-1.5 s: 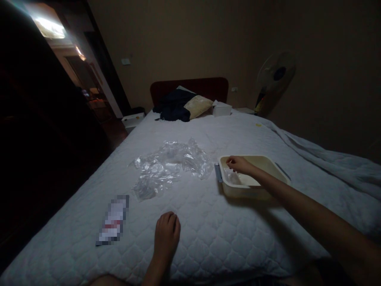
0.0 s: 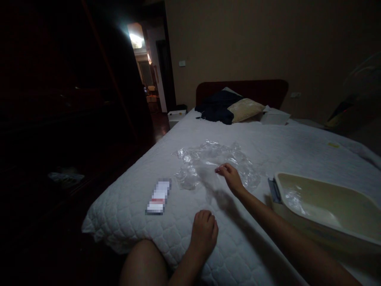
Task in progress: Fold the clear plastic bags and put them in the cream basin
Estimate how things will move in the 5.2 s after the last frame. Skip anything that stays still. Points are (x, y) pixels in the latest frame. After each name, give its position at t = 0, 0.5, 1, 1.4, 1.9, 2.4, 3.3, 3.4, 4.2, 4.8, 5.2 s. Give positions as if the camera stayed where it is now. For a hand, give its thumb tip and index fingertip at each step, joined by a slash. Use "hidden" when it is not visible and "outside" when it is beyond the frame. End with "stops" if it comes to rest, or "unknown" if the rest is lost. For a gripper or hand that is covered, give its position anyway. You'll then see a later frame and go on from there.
clear plastic bag: (211, 180) (215, 210) (221, 224) (222, 228) (222, 223) (220, 226) (227, 227) (231, 230) (226, 230) (231, 221) (228, 223)
left hand: (214, 222)/(217, 223) (201, 213)/(206, 207) (202, 208)/(207, 207) (207, 210)/(209, 215) (209, 210)/(209, 214) (207, 209)/(209, 216) (209, 211)/(208, 216) (211, 212)/(209, 218) (215, 221)/(213, 217) (207, 214)/(209, 212) (214, 213)/(211, 215)
right hand: (220, 167)/(219, 170) (244, 197)/(244, 200) (239, 213)/(238, 212) (241, 211)/(240, 207) (224, 227)/(223, 222) (222, 223)/(218, 223) (246, 214)/(245, 213) (252, 207)/(252, 205) (227, 207)/(224, 210) (241, 196)/(241, 198) (239, 204)/(239, 206)

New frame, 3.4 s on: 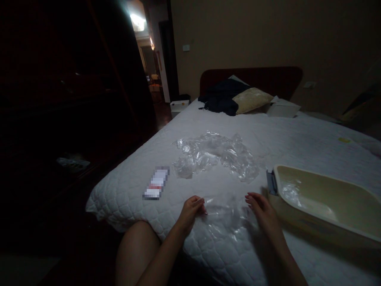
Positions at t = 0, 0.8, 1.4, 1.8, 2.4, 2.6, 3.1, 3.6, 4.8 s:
clear plastic bag: (223, 217) (217, 217) (223, 209) (221, 211) (221, 212) (222, 210) (221, 206) stops
left hand: (204, 200)/(202, 205) (207, 208)/(206, 205) (200, 201)/(203, 200) (208, 201)/(205, 203) (205, 194)/(205, 200) (206, 193)/(205, 199) (203, 193)/(203, 196) (203, 215)/(204, 215) (207, 214)/(205, 207)
right hand: (246, 197)/(246, 195) (220, 196)/(217, 198) (235, 186)/(236, 188) (233, 194)/(234, 195) (234, 195)/(234, 194) (235, 191)/(233, 191) (234, 192)/(233, 190) (245, 197)/(244, 196) (237, 217)/(234, 214)

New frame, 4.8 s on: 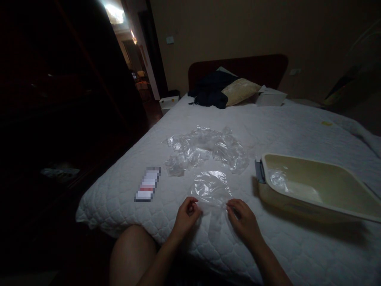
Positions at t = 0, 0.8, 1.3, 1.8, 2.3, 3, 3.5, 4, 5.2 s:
clear plastic bag: (212, 199) (211, 198) (215, 201) (212, 199) (211, 200) (208, 206) (204, 204) (211, 206) (212, 206)
left hand: (200, 209)/(198, 203) (205, 219)/(210, 206) (204, 218)/(208, 206) (193, 209)/(192, 211) (195, 220)/(193, 221) (192, 235)/(185, 234) (179, 203)/(176, 211) (176, 199)/(177, 208) (173, 196)/(177, 194)
right hand: (229, 209)/(227, 206) (234, 206)/(231, 203) (248, 202)/(246, 199) (243, 204)/(240, 201) (238, 205)/(237, 203) (230, 206)/(228, 203) (214, 209)/(209, 206) (184, 219)/(182, 217) (182, 217)/(181, 219)

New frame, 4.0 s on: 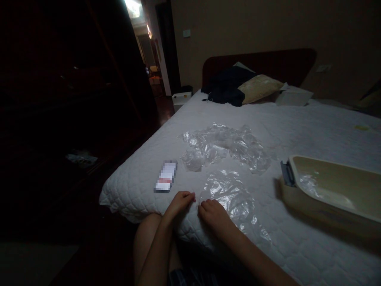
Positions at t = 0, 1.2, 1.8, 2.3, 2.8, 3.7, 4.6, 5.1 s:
left hand: (195, 193)/(195, 202) (193, 190)/(196, 188) (202, 195)/(206, 192) (205, 192)/(206, 191) (205, 189)/(206, 193) (207, 197)/(210, 197) (209, 192)/(208, 189) (213, 205)/(212, 207)
right hand: (203, 213)/(200, 212) (201, 211)/(200, 213) (214, 196)/(212, 199) (220, 188)/(217, 190) (220, 185)/(217, 188) (216, 187)/(215, 188) (219, 190)/(218, 185) (220, 190)/(218, 193)

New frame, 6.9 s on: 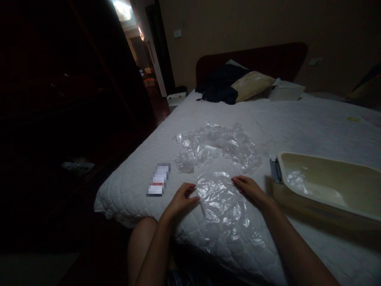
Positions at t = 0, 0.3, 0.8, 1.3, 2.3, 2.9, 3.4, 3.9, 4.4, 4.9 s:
left hand: (198, 197)/(197, 188) (201, 194)/(197, 183) (200, 188)/(195, 180) (199, 189)/(197, 185) (199, 189)/(200, 188) (197, 190)/(199, 188) (195, 190)/(197, 186) (199, 187)/(205, 186) (196, 186)/(202, 189) (191, 189)/(192, 191)
right hand: (234, 179)/(232, 182) (234, 179)/(231, 182) (231, 181)/(231, 181) (229, 181)/(229, 181) (232, 185)/(231, 183) (235, 186)/(234, 187) (232, 184)/(233, 187) (244, 174)/(239, 176) (226, 182)/(223, 184) (244, 182)/(243, 182)

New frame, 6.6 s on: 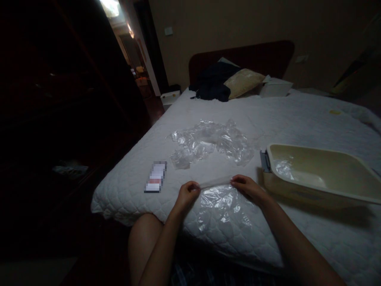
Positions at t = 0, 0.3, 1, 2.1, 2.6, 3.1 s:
right hand: (232, 184)/(233, 182) (234, 186)/(234, 184) (242, 181)/(238, 180) (243, 182)/(243, 180) (238, 188)/(239, 188) (236, 190)/(237, 186)

